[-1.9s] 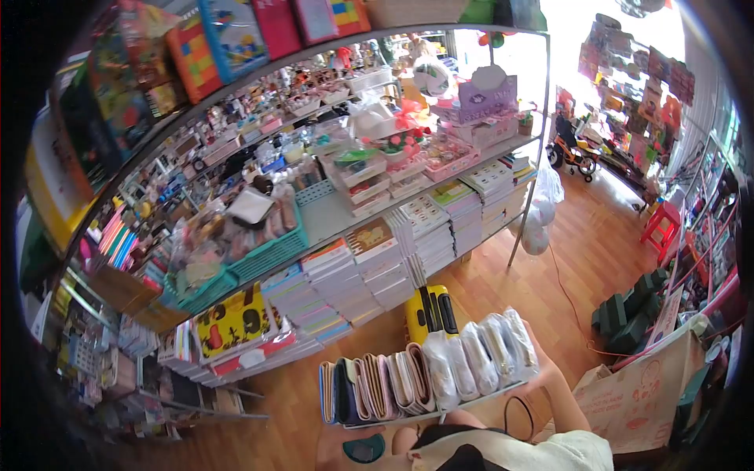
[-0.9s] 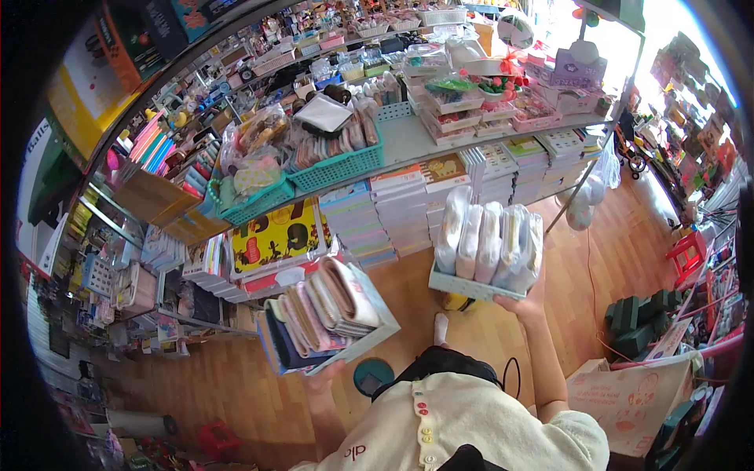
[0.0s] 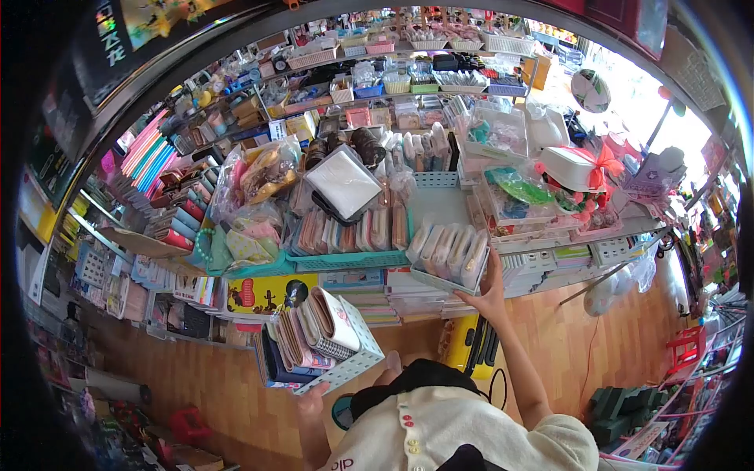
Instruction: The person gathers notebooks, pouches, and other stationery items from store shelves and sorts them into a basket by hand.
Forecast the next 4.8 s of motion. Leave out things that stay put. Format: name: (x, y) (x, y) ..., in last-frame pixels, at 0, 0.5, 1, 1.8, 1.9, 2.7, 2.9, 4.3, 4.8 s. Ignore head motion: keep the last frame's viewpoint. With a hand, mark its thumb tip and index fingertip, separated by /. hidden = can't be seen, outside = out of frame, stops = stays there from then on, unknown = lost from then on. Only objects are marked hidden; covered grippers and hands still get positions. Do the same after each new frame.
small pale basket of plastic-wrapped wallets: (449, 256) (455, 251) (447, 250) (449, 255) (448, 255) (444, 258) (448, 255) (444, 221) (438, 197)
small pale basket of assorted unwrapped wallets: (318, 343) (315, 310) (313, 315) (405, 328) (419, 324) (448, 340) (450, 337) (380, 330) (358, 337)
left hand: (322, 388)/(295, 359) (314, 352)/(292, 319) (312, 361)/(289, 330) (363, 366)/(371, 323) (377, 359)/(389, 316) (420, 377)/(424, 329) (430, 370)/(430, 321) (382, 370)/(364, 315) (363, 374)/(348, 325)
right hand: (457, 294)/(491, 246) (466, 288)/(486, 256) (463, 283)/(476, 256) (472, 283)/(479, 256) (472, 282)/(481, 254) (475, 273)/(479, 242) (479, 272)/(480, 246) (442, 260)/(440, 254) (434, 227)/(433, 223)

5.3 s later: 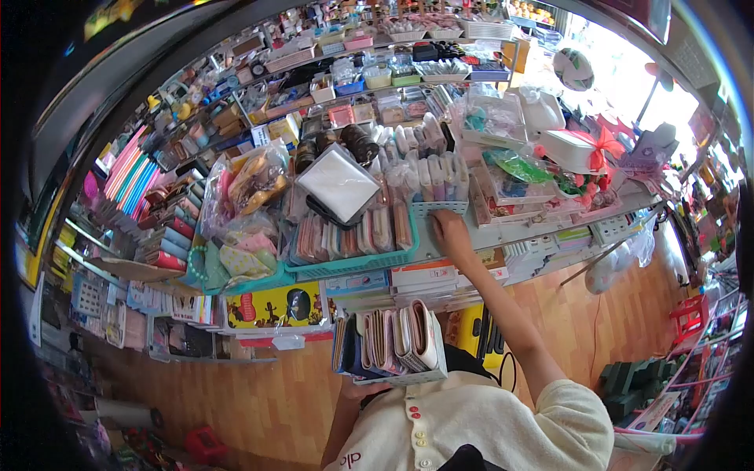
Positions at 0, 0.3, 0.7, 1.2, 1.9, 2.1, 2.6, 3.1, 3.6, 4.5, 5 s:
small pale basket of assorted unwrapped wallets: (390, 345) (389, 343) (393, 338) (400, 334) (403, 332) (403, 332) (420, 317) (437, 301) (454, 284) (459, 254) (452, 230)
left hand: (399, 382)/(384, 331) (393, 384)/(381, 334) (394, 383)/(388, 333) (395, 378)/(385, 333) (391, 374)/(379, 331) (392, 368)/(380, 327) unknown
right hand: (433, 220)/(434, 215) (450, 219)/(451, 211) (462, 210)/(470, 194) (474, 217)/(470, 203) (447, 207)/(465, 193) (445, 204)/(465, 190) (441, 206)/(475, 189) (443, 208)/(476, 191) (485, 311)/(487, 285) (481, 274)/(484, 255) (476, 249)/(485, 241)

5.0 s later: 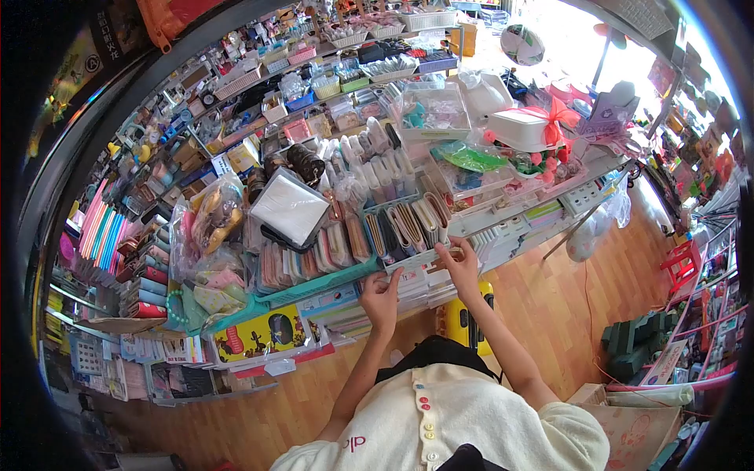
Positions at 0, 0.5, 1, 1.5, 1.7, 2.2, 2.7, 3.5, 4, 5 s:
green item in a clear bag: (471, 157) (471, 157) (471, 157) (471, 157) (471, 157) (471, 157) (471, 157) (481, 164) (443, 309) (406, 318)
left hand: (398, 273)/(387, 277) (389, 266)/(387, 265) (403, 276)/(397, 260) (388, 470)/outside outside outside outside (365, 354)/(384, 339) (415, 318)/(434, 305) (401, 329)/(403, 318)
right hand: (438, 248)/(447, 237) (432, 234)/(442, 235) (434, 245)/(440, 232) (448, 299)/(443, 286) (449, 309)/(443, 296) (462, 319)/(456, 308) (470, 309)/(464, 300) (517, 176)/(504, 180) (472, 287)/(471, 296) (409, 312)/(406, 297)

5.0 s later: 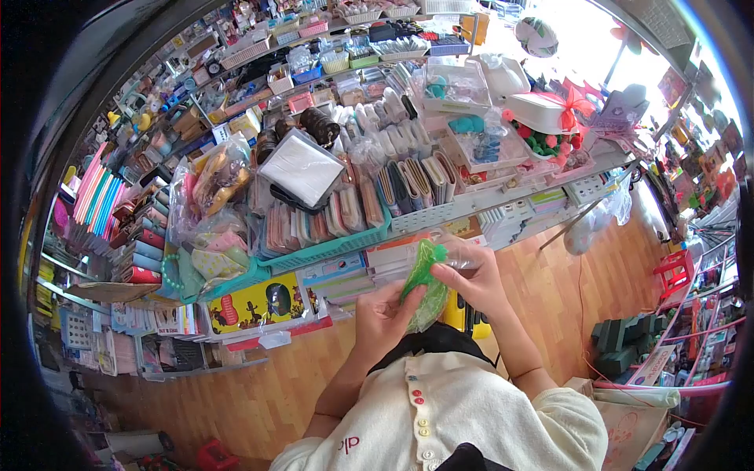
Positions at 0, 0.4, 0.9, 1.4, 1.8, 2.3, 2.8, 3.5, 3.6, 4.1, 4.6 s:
green item in a clear bag: (425, 283) (419, 276) (408, 294) (434, 258) (421, 263) (446, 257) (485, 136) (479, 132) stops
left hand: (420, 293)/(421, 283) (413, 291)/(411, 278) (391, 280)/(381, 265) (418, 267)/(418, 246) (414, 252)/(414, 245) (431, 261)/(426, 250) (402, 283)/(401, 275) (387, 311)/(381, 301) (385, 315)/(379, 303) (313, 433)/(313, 423) outside
right hand: (432, 274)/(428, 259) (439, 279)/(440, 254) (425, 310)/(422, 304) (446, 228)/(444, 219) (464, 200)/(470, 183) (457, 254)/(458, 239) (507, 117)/(521, 121) (466, 197)/(462, 185) (432, 221)/(427, 212) (318, 264)/(306, 255) (277, 205)/(286, 156)

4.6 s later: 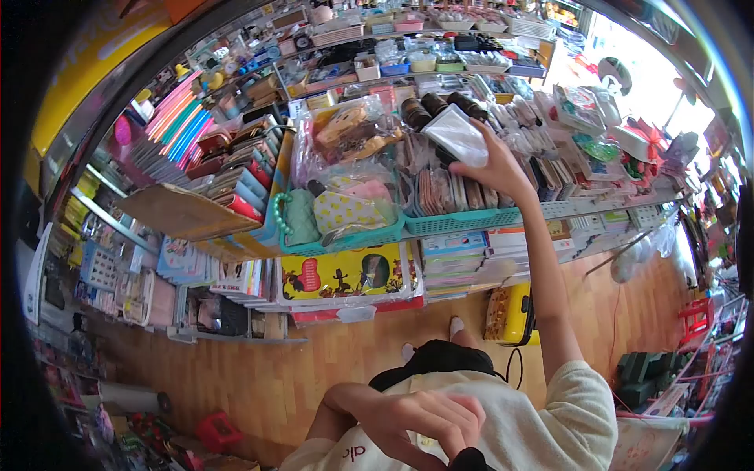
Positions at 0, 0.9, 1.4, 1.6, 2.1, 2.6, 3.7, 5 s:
flat white pack of plastic sleeves: (457, 135) (399, 210) (418, 200) (373, 179) (331, 207) stops
black wallet: (449, 155) (422, 257) (347, 273) (326, 295) (344, 310) (381, 289) (339, 338) (352, 324)
dark brown pouch with strap: (468, 107) (468, 107) (468, 107) (468, 107) (468, 107) (464, 107) (314, 65) (316, 117)
left hand: outside/(451, 469) (412, 248)/(407, 226) (333, 251)/(338, 242) (310, 275)/(317, 270) (338, 292)/(340, 283) (391, 275)/(388, 260) (330, 324)/(328, 316) (351, 308)/(350, 302)
right hand: (460, 162)/(475, 122) (442, 273)/(427, 235) (435, 200)/(434, 196) (385, 174)/(390, 159) (331, 188)/(334, 169) (457, 110)/(460, 95) (315, 72)/(327, 50) (433, 109)/(448, 108)

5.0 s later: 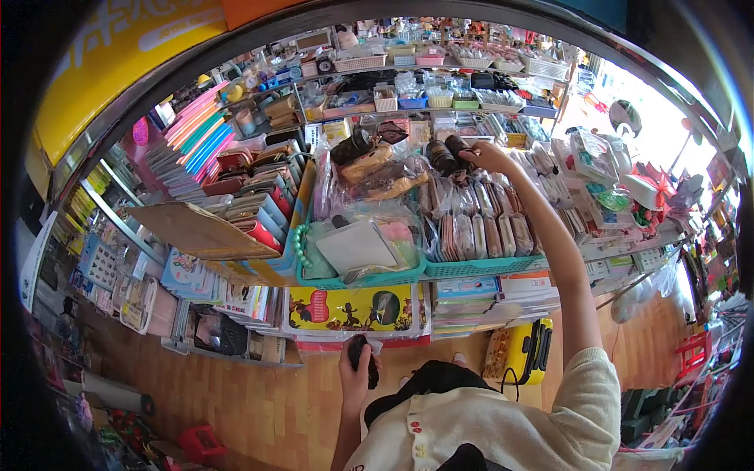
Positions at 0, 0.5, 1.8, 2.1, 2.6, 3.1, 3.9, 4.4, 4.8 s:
black wallet: (363, 360) (365, 365) (362, 368) (357, 375) (376, 368) (444, 314) (463, 298) (466, 326) (459, 354)
dark brown pouch with strap: (459, 151) (409, 101) (347, 153) stops
dark brown pouch with strap: (442, 158) (442, 158) (415, 87) (355, 163) stops
large teal basket of wrapped wallets: (477, 215) (477, 215) (477, 215) (477, 215) (477, 215) (477, 215) (487, 220) (490, 237) (491, 257)
left hand: (367, 347)/(365, 340) (369, 351)/(367, 342) (366, 354)/(365, 346) (361, 361)/(358, 353) (384, 357)/(383, 351) (441, 288)/(445, 289) (447, 276)/(452, 276) (452, 306)/(456, 303) (452, 338)/(455, 329)
right hand: (459, 153)/(472, 153) (421, 108)/(418, 83) (426, 98)/(427, 83) (356, 178)/(342, 160) (372, 171)/(363, 144) (525, 272)/(507, 283) (503, 264)/(488, 277) (505, 292)/(503, 310) (506, 318)/(512, 341)

